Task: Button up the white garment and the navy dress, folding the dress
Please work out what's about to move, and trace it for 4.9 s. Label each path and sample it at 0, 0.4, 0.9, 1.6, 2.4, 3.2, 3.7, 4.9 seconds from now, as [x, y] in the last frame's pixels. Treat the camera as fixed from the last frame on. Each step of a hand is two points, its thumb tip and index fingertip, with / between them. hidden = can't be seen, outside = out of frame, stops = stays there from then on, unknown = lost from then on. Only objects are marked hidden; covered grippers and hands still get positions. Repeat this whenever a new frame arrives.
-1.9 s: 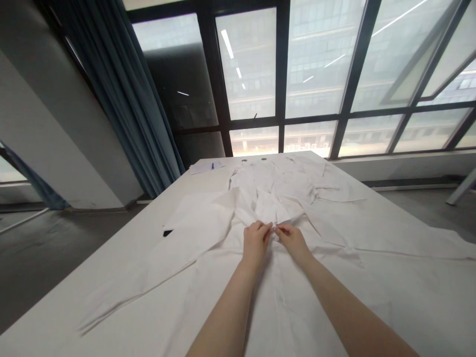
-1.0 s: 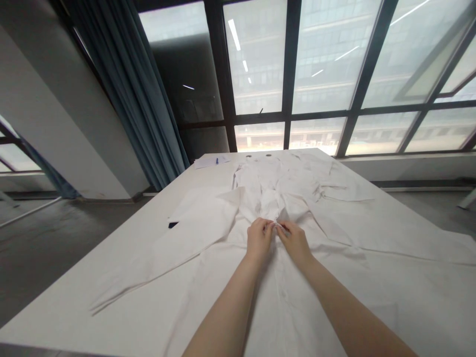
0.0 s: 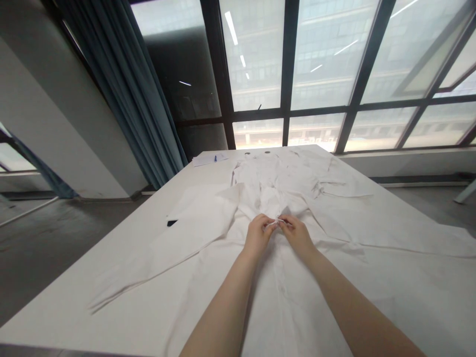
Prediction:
left hand: [277, 224]/[277, 225] [241, 210]/[243, 212] [246, 208]/[247, 208] [263, 220]/[263, 212] [269, 220]/[272, 221] [272, 221]/[271, 221] [249, 210]/[249, 212] [269, 222]/[272, 221]
right hand: [280, 222]/[277, 221] [306, 211]/[306, 214] [273, 210]/[273, 214] [273, 211]/[273, 215] [273, 219]/[274, 221] [273, 221]/[275, 221] [276, 220]/[282, 225] [274, 223]/[273, 221]

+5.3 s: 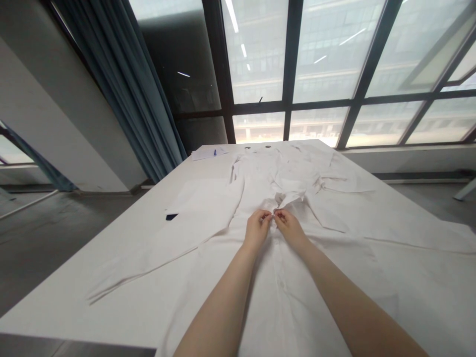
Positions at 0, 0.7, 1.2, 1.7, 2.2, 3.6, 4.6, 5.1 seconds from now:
white button-up shirt: [277, 266] [278, 268] [277, 270] [279, 276] [281, 267] [283, 269] stops
left hand: [271, 216]/[274, 217] [267, 213]/[269, 214] [252, 207]/[253, 207] [262, 211]/[258, 208] [277, 241]/[276, 241] [284, 241]/[281, 242] [283, 239]/[280, 242] [270, 234]/[267, 238]
right hand: [273, 216]/[273, 217] [285, 207]/[286, 213] [282, 210]/[291, 219] [280, 241]/[280, 247] [283, 239]/[282, 244] [284, 232]/[283, 240] [286, 234]/[284, 238] [294, 229]/[297, 234]

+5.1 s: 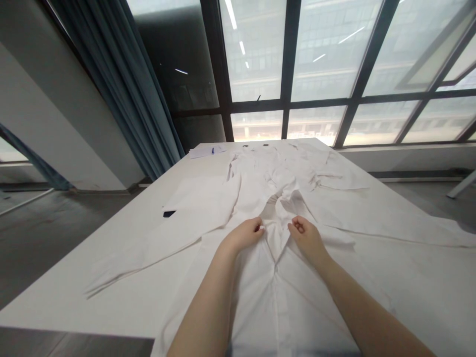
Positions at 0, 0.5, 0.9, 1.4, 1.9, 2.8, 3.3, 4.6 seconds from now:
white button-up shirt: [277, 266] [268, 243] [274, 244] [275, 244] [278, 244] [281, 246] [280, 247] [278, 249]
left hand: [265, 230]/[262, 233] [269, 212]/[268, 207] [272, 251]/[270, 246] [271, 247]/[275, 249] [278, 249]/[278, 250] [280, 251]/[279, 251] [276, 249]/[277, 249] [273, 250]/[277, 246]
right hand: [288, 224]/[292, 229] [269, 246]/[276, 249] [277, 243]/[274, 247] [277, 245]/[273, 245] [281, 243]/[278, 245] [281, 242]/[284, 239] [279, 243]/[284, 240] [281, 258]/[282, 244]

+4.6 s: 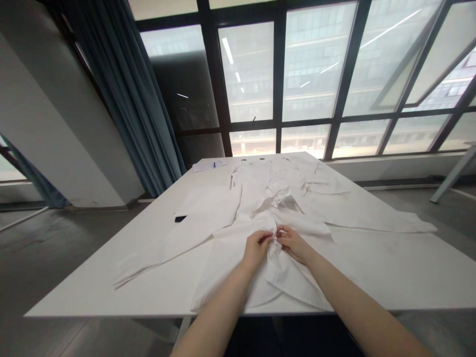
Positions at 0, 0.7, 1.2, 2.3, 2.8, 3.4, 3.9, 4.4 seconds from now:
white button-up shirt: [275, 241] [274, 241] [271, 251] [261, 212] [257, 225] [261, 230] [265, 227] [261, 207]
left hand: [271, 238]/[274, 236] [266, 233]/[266, 232] [203, 231]/[199, 229] [237, 162]/[235, 161] [215, 196]/[206, 191] [202, 212]/[204, 213] [241, 204]/[238, 202] [245, 193]/[237, 189]
right hand: [277, 242]/[277, 233] [278, 238]/[281, 231] [333, 220]/[334, 215] [284, 166]/[285, 169] [291, 188]/[298, 176] [344, 201]/[344, 203] [297, 211]/[294, 206] [275, 194]/[284, 186]

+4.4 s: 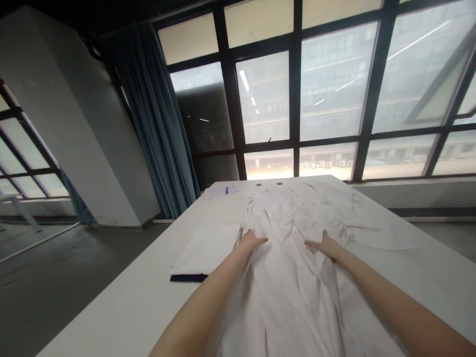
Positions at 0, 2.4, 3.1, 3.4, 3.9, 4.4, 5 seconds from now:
white button-up shirt: [286, 268] [239, 228] [240, 232] [249, 236] stops
long white garment: [207, 248] [207, 248] [186, 262] [137, 293] [157, 316] [172, 317] [241, 356]
folded navy dress: [189, 278] [189, 278] [192, 287] [121, 347] outside outside [176, 302]
left hand: [263, 242]/[252, 232] [199, 239]/[192, 241] [181, 255]/[181, 251] [127, 272]/[131, 262] [137, 301]/[144, 285] [150, 293]/[149, 284] [196, 337]/[197, 321]
right hand: [306, 246]/[316, 231] [250, 247]/[252, 243] [243, 279]/[245, 254] [223, 280]/[221, 284] [199, 306]/[206, 290] [208, 313]/[213, 286] [300, 348]/[291, 300]

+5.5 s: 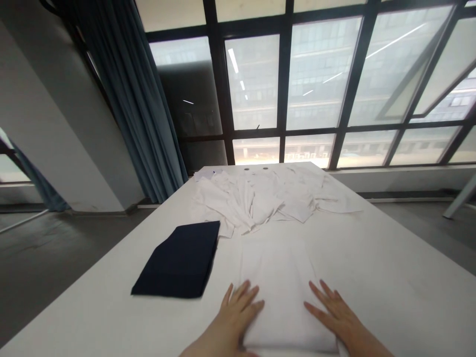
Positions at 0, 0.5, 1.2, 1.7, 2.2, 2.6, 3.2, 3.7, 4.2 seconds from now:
long white garment: [281, 293] [272, 297] [268, 245] [269, 242] [267, 229] [268, 244] [281, 259] [291, 265] [271, 264]
left hand: [257, 354]/[263, 296] [250, 267]/[259, 264] [242, 232]/[257, 221] [247, 233]/[249, 236] [244, 192]/[243, 183] [265, 235]/[261, 221] [284, 333]/[278, 284] [255, 294]/[256, 293] [178, 315]/[173, 313]

